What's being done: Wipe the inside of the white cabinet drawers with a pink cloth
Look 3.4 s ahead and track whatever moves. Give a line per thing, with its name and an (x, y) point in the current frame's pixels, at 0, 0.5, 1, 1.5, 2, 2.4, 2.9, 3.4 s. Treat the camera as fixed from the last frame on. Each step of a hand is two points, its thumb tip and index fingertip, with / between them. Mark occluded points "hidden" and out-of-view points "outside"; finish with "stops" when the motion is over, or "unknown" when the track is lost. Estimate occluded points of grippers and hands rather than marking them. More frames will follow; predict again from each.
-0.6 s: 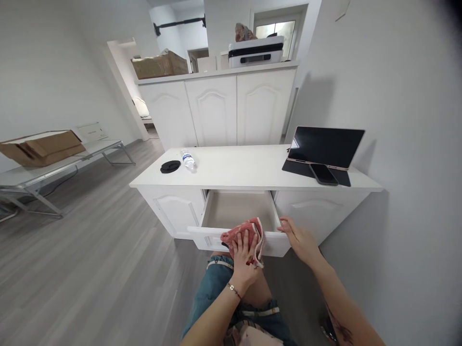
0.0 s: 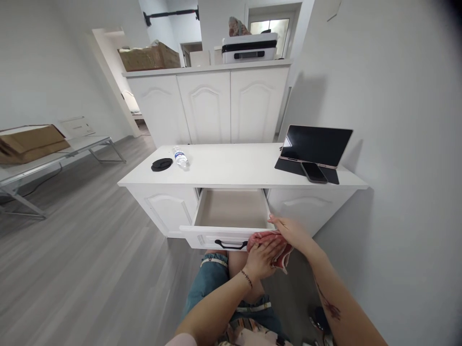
pink patterned cloth: (271, 247) (263, 255) (225, 256) (196, 246) (213, 243) (243, 246) (248, 245) (191, 236)
left hand: (281, 266)/(284, 244) (263, 265)/(272, 252) (224, 263)/(233, 252) (194, 255)/(204, 245) (214, 259)/(220, 241) (244, 259)/(252, 243) (249, 258)/(259, 244) (194, 252)/(199, 235)
right hand: (271, 216)/(267, 225) (259, 230)/(267, 233) (259, 230)/(269, 234) (258, 230)/(269, 235) (260, 227)/(268, 234) stops

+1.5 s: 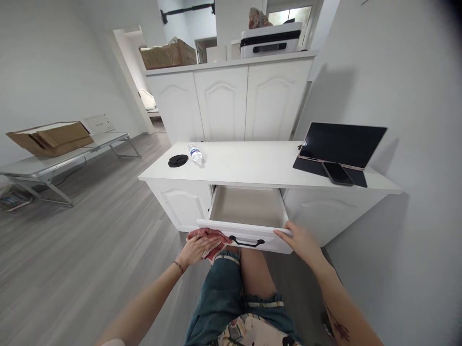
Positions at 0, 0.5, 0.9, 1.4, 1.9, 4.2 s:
pink patterned cloth: (212, 241) (228, 239) (259, 244) (265, 244) (207, 230) hidden
white drawer with black handle: (248, 230) (248, 229) (246, 227) (246, 226) (248, 230) (246, 197)
left hand: (209, 249)/(219, 240) (229, 255)/(236, 238) (260, 258)/(269, 243) (266, 257)/(277, 244) (209, 247)/(215, 230) unknown
right hand: (277, 230)/(287, 236) (279, 227)/(286, 235) (281, 225)/(287, 235) (283, 225)/(286, 236) (282, 226)/(287, 236) (243, 206)/(240, 202)

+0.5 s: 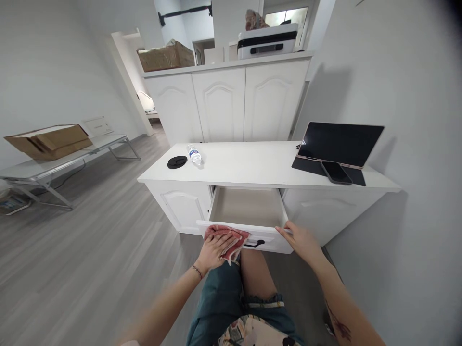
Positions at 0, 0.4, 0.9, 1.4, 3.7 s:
pink patterned cloth: (228, 240) (259, 245) (265, 244) (206, 232) hidden
white drawer with black handle: (248, 230) (246, 227) (246, 226) (247, 231) (245, 198)
left hand: (229, 256)/(236, 238) (260, 258)/(269, 243) (266, 258)/(277, 244) (209, 248)/(214, 231) unknown
right hand: (278, 227)/(286, 235) (280, 225)/(287, 235) (283, 225)/(286, 236) (282, 226)/(287, 236) (243, 206)/(240, 202)

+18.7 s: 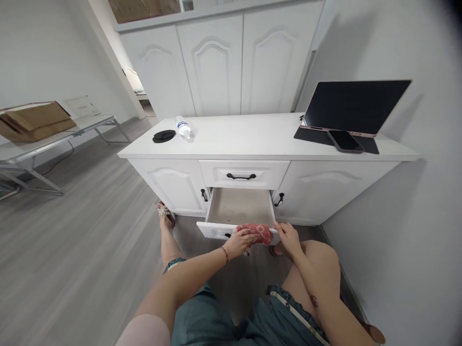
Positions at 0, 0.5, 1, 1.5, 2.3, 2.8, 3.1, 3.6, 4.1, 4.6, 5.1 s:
pink patterned cloth: (254, 235) (250, 235) (210, 232) (206, 236) (233, 239) (257, 236) (261, 231) (246, 224) (193, 258) (205, 260) (220, 253)
white drawer with black handle: (239, 226) (239, 226) (240, 229) (239, 228) (237, 221) (239, 219) (238, 218) (238, 219) (240, 222) (239, 212) (238, 199)
left hand: (250, 247)/(262, 240) (245, 246)/(254, 239) (204, 241)/(216, 234) (203, 250)/(210, 236) (230, 232)/(240, 229) (255, 230)/(261, 229) (255, 229)/(258, 226) (234, 225)/(245, 218) (182, 264)/(182, 251) (167, 210)/(171, 201) (171, 195)/(172, 183)
right hand: (277, 224)/(273, 231) (277, 224)/(273, 232) (276, 224)/(273, 231) (273, 227)/(272, 233) (271, 220)/(272, 228) (271, 216)/(272, 225) (273, 215)/(271, 223) (273, 216)/(270, 222) (241, 239)/(238, 233) (242, 224)/(238, 224) (241, 205)/(239, 206)

